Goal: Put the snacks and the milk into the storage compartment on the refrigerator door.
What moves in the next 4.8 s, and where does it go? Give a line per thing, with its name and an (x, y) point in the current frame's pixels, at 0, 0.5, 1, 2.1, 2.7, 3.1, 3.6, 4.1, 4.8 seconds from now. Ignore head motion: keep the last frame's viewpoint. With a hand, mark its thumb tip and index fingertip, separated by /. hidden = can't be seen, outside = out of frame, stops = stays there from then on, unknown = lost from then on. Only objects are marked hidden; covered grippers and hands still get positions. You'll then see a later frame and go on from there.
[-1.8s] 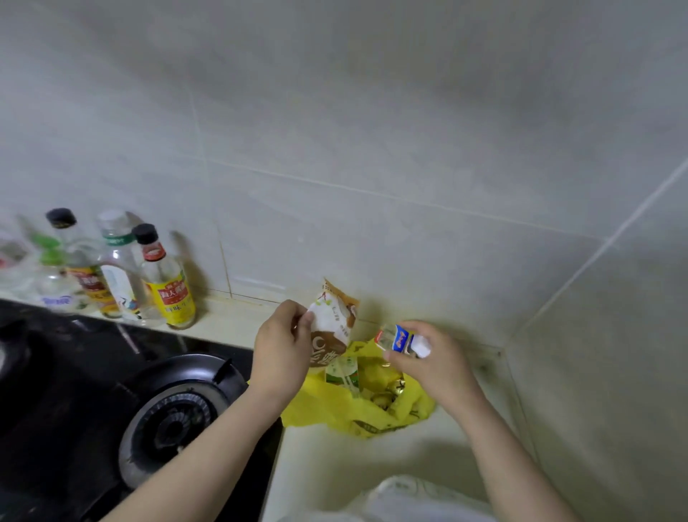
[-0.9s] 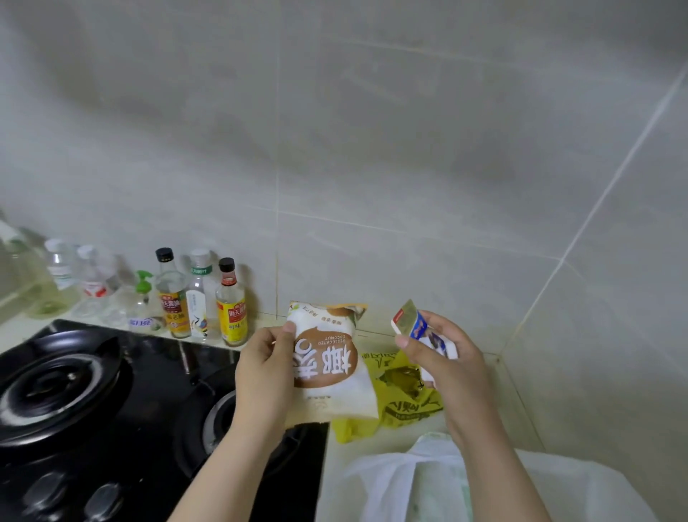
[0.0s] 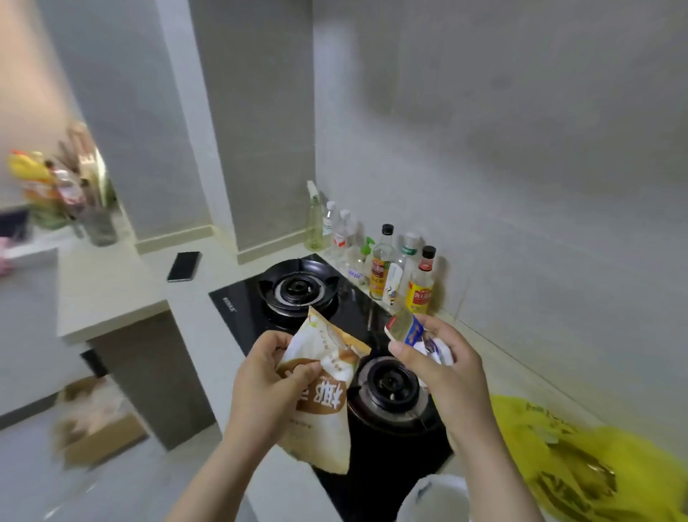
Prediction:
white and brown shredded coconut pouch: (320, 390) outside outside hidden hidden hidden hidden hidden hidden
bunch of small blue and gold butter packs: (417, 337) (75, 325) outside hidden hidden hidden hidden hidden hidden
left hand: (318, 359)/(302, 350) outside outside unknown
right hand: (392, 346)/(409, 319) (34, 355)/(63, 311) outside unknown

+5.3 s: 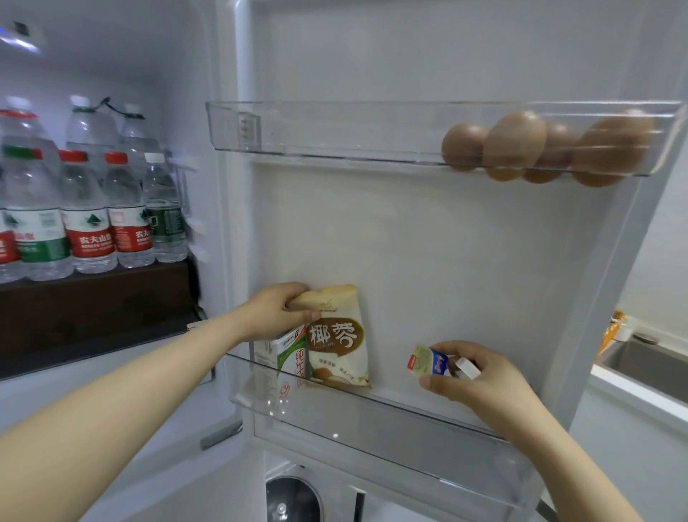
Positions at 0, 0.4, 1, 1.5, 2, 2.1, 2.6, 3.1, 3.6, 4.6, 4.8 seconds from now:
white and brown shredded coconut pouch: (337, 337) (336, 345) (320, 339) (321, 335) (323, 335) (323, 335) (323, 335) (323, 335) (323, 335) hidden hidden
bunch of small blue and gold butter packs: (440, 364) (439, 364) (437, 366) (373, 375) (376, 389) (376, 390) (379, 397) (393, 421) (400, 419) (400, 419) hidden
left hand: (320, 313)/(318, 304) (313, 314)/(316, 308) (289, 302)/(296, 307) (292, 299)/(295, 281) (303, 323)/(303, 299) (308, 329)/(311, 305) (328, 348)/(332, 324) (329, 352)/(330, 331) (335, 355)/(339, 332) unknown
right hand: (423, 381)/(427, 357) (419, 382)/(424, 355) (417, 383)/(423, 355) (359, 393)/(361, 370) (367, 409)/(368, 376) (371, 410)/(369, 382) (369, 398)/(374, 388) (360, 403)/(362, 393) (397, 363)/(389, 354) unknown

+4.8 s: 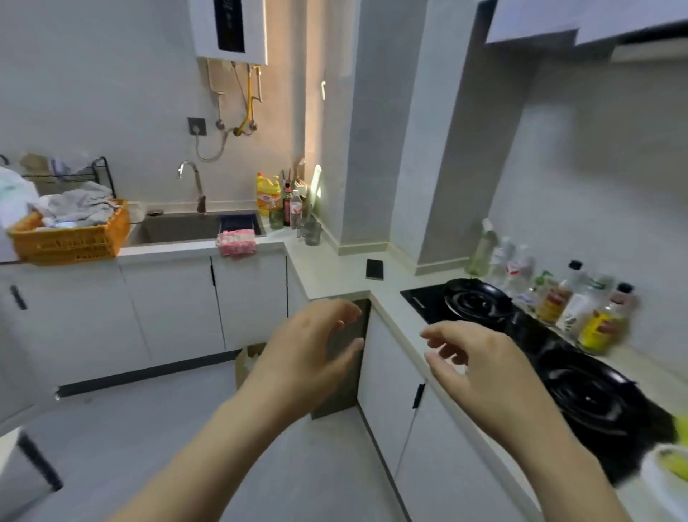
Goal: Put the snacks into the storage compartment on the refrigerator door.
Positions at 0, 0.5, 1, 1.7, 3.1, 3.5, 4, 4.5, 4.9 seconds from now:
yellow plastic bag: (679, 443) (679, 443) (679, 443) (679, 443) outside outside outside outside outside
left hand: (367, 336)/(368, 308) (612, 378)/(615, 355) outside outside outside outside outside outside outside
right hand: (426, 356)/(415, 336) (680, 428)/(665, 406) outside outside outside outside outside outside outside

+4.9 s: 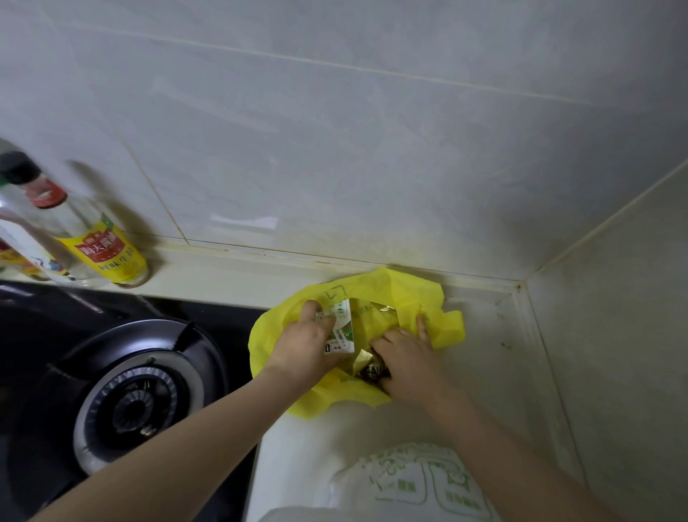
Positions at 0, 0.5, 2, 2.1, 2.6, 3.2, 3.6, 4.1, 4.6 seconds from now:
gold foil snack packet: (370, 366) (386, 359) (401, 339) (406, 336) (374, 376) hidden hidden hidden hidden
yellow plastic bag: (358, 339) (357, 364) (357, 364) (357, 364) (357, 364) (357, 364) (357, 364) hidden hidden
left hand: (349, 350)/(333, 319) (326, 349)/(329, 301) (342, 322)/(330, 302) (338, 320)/(324, 302) (156, 404)/(141, 348) unknown
right hand: (376, 371)/(369, 344) (379, 371)/(386, 342) (392, 350)/(405, 332) (390, 348)/(409, 328) (346, 391)/(371, 359) unknown

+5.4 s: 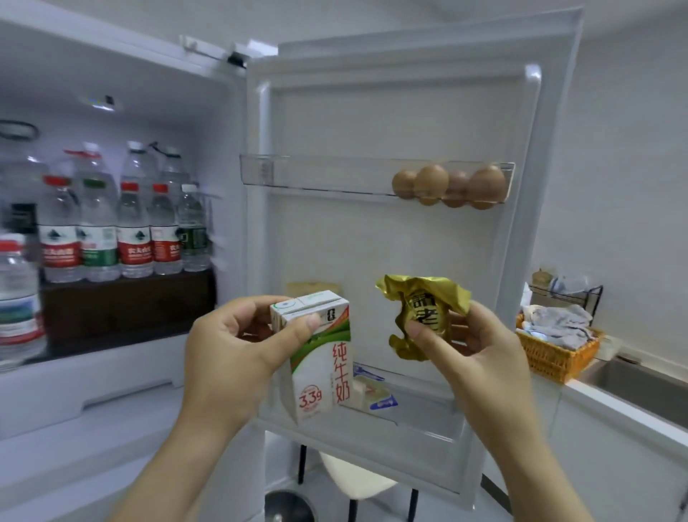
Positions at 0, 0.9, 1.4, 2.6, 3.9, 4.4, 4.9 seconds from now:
small white and green milk carton: (314, 356) (312, 321) (315, 338) (321, 346) (315, 339) stops
gold foil snack packet: (424, 314) (370, 320) (371, 321) (399, 335) (422, 380) stops
left hand: (315, 322)/(303, 302) (316, 298)/(303, 295) (320, 319)/(306, 312) (335, 336)/(335, 335) (330, 342)/(332, 338) (324, 349)/(329, 343) (426, 482)/(429, 448)
right hand: (409, 330)/(419, 306) (361, 323)/(369, 317) (362, 323)/(371, 318) (392, 343)/(408, 338) (420, 353)/(430, 343) (423, 407)/(421, 400) outside

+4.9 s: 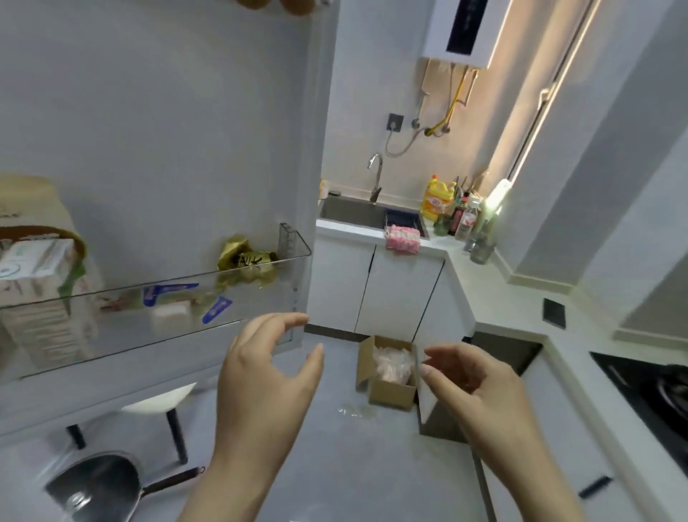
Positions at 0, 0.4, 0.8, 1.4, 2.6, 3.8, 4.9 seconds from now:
left hand: (319, 345)/(314, 316) (633, 412)/(630, 385) outside outside outside outside outside
right hand: (418, 369)/(419, 357) outside outside outside unknown

